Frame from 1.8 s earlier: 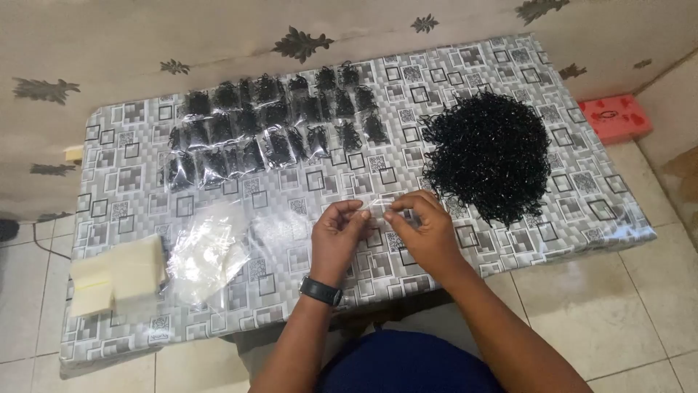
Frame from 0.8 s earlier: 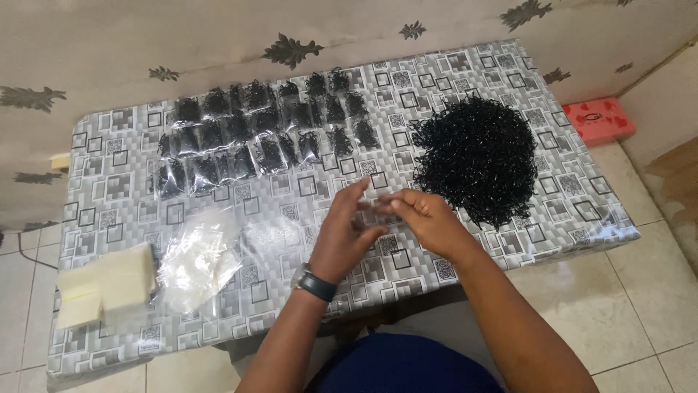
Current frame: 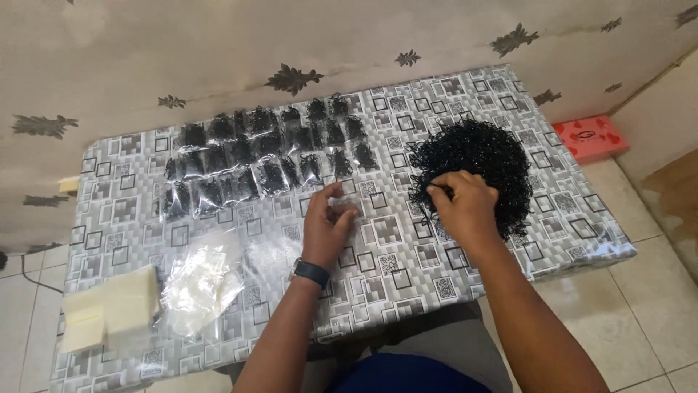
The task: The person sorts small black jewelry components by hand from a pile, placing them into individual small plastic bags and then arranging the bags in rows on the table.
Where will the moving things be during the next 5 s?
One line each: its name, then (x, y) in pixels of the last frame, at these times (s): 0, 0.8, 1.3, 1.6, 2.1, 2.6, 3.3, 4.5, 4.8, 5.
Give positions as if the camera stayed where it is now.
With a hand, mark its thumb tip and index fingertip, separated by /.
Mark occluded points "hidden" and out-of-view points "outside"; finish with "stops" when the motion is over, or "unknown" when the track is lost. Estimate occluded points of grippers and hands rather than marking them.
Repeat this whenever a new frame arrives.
small clear plastic bag: (342, 210) (348, 206) (344, 209) (348, 212) (350, 208) (344, 210) (348, 210) (347, 210) (327, 204) (328, 206)
left hand: (353, 212)/(339, 183) (359, 214)/(346, 184) (360, 214)/(342, 181) (364, 217)/(351, 186) (364, 217)/(350, 184) (364, 218)/(345, 182) (366, 220)/(349, 183) (366, 221)/(348, 182) (341, 204)/(329, 182) (342, 206)/(329, 185)
right hand: (431, 189)/(432, 186) (367, 194)/(368, 193) (443, 192)/(442, 185) (419, 188)/(421, 182) (373, 194)/(369, 192) (411, 184)/(421, 162) (414, 175)/(413, 166) (376, 188)/(365, 178) (345, 232)/(346, 208) (350, 228)/(345, 206)

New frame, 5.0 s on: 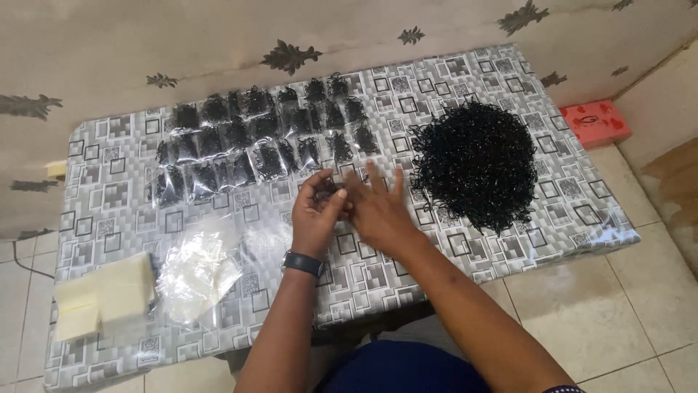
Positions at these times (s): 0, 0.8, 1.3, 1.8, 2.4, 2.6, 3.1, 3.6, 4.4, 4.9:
small clear plastic bag: (328, 193) (313, 202) (289, 189) (346, 202) (372, 210) (375, 211) (373, 206) (375, 207) (374, 207) (369, 210)
left hand: (343, 193)/(329, 171) (304, 186)/(308, 180) (276, 170)/(277, 162) (354, 198)/(347, 182) (379, 216)/(373, 191) (380, 217)/(376, 195) (385, 220)/(377, 188) (387, 222)/(377, 188) (389, 225)/(378, 189) (382, 222)/(371, 188)
right hand: (351, 216)/(346, 193) (330, 230)/(324, 212) (329, 228)/(318, 209) (408, 201)/(413, 189) (415, 180)/(410, 170) (395, 185)/(391, 179) (384, 188)/(382, 179) (391, 193)/(385, 186) (392, 201)/(372, 173) (394, 196)/(367, 176)

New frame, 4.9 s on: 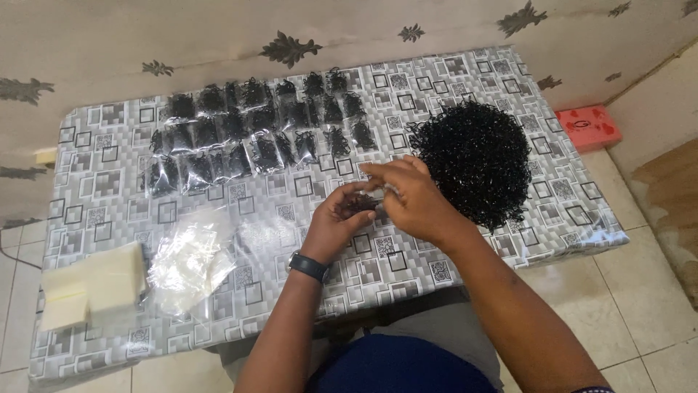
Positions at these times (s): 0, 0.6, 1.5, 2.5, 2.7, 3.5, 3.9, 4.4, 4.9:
left hand: (377, 216)/(366, 182) (364, 206)/(352, 180) (373, 216)/(366, 181) (363, 202)/(359, 196) (362, 200)/(362, 196) (360, 204)/(353, 183) (368, 209)/(359, 186) (376, 217)/(372, 190) (376, 218)/(371, 189)
right hand: (389, 191)/(363, 170) (429, 187)/(431, 172) (380, 182)/(374, 179) (418, 184)/(410, 182) (419, 177)/(413, 173) (409, 171)/(400, 163) (429, 180)/(425, 175) (384, 186)/(381, 182) (380, 195)/(375, 191)

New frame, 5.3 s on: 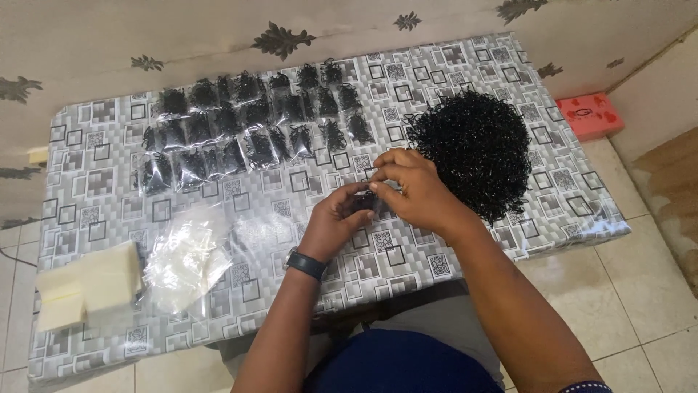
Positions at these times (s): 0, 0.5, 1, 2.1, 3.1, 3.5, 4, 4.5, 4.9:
small clear plastic bag: (364, 202) (358, 200) (352, 190) (267, 70) (274, 84) stops
left hand: (374, 213)/(368, 181) (369, 210)/(361, 180) (353, 197)/(350, 185) (269, 77)/(248, 50) (333, 189)/(339, 173) (333, 231)/(332, 210) stops
right hand: (377, 187)/(376, 190) (366, 194)/(355, 194) (393, 194)/(405, 173) (365, 218)/(370, 182) (360, 208)/(345, 181) (388, 188)/(406, 171) (465, 170)/(460, 157) (482, 207)/(506, 179) (495, 175)/(491, 158)

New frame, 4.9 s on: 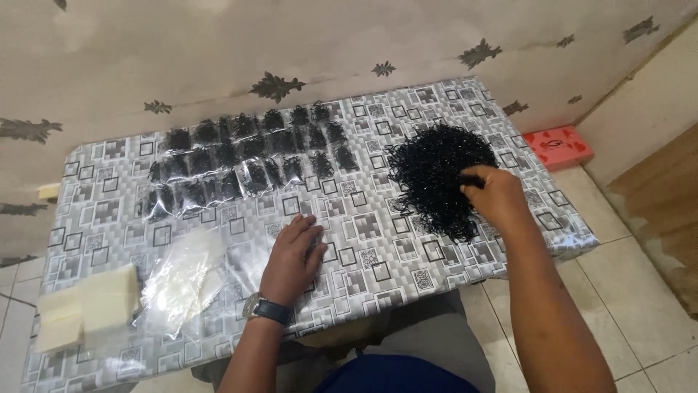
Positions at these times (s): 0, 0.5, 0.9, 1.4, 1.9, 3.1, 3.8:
small clear plastic bag: hidden hidden hidden (178, 259) (294, 242) (341, 235) (337, 233)
left hand: (324, 245)/(322, 227) (251, 254)/(239, 232) (199, 280)/(194, 264) (182, 261)/(168, 251) (290, 247)/(275, 227) (348, 245)/(340, 218) (149, 343)/(71, 346)
right hand: (468, 189)/(464, 175) (443, 178)/(443, 167) (440, 186)/(434, 174) (431, 179)/(432, 165) (308, 244)/(306, 234) (345, 231)/(345, 231) (349, 237)/(348, 235)

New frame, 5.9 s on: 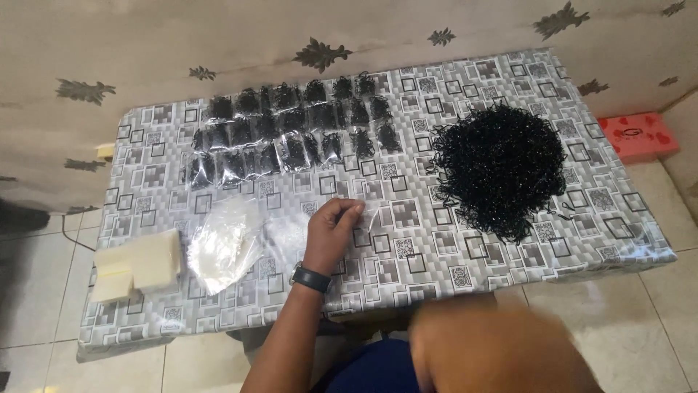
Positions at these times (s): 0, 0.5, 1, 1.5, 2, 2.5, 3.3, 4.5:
small clear plastic bag: (369, 218) (382, 225) (379, 211) (389, 215) (369, 198) stops
left hand: (360, 208)/(364, 208) (377, 219)/(379, 216) (381, 228)/(374, 191) (399, 236)/(391, 183) (386, 201)/(369, 168) (388, 207)/(374, 172) (390, 212)/(374, 173) (393, 214)/(376, 174)
right hand: (411, 326)/(438, 358) (391, 218)/(391, 212) (391, 222)/(384, 212) (412, 214)/(396, 208) (462, 187)/(471, 171) (437, 176)/(437, 170) (392, 185)/(388, 183) (398, 183)/(394, 178)

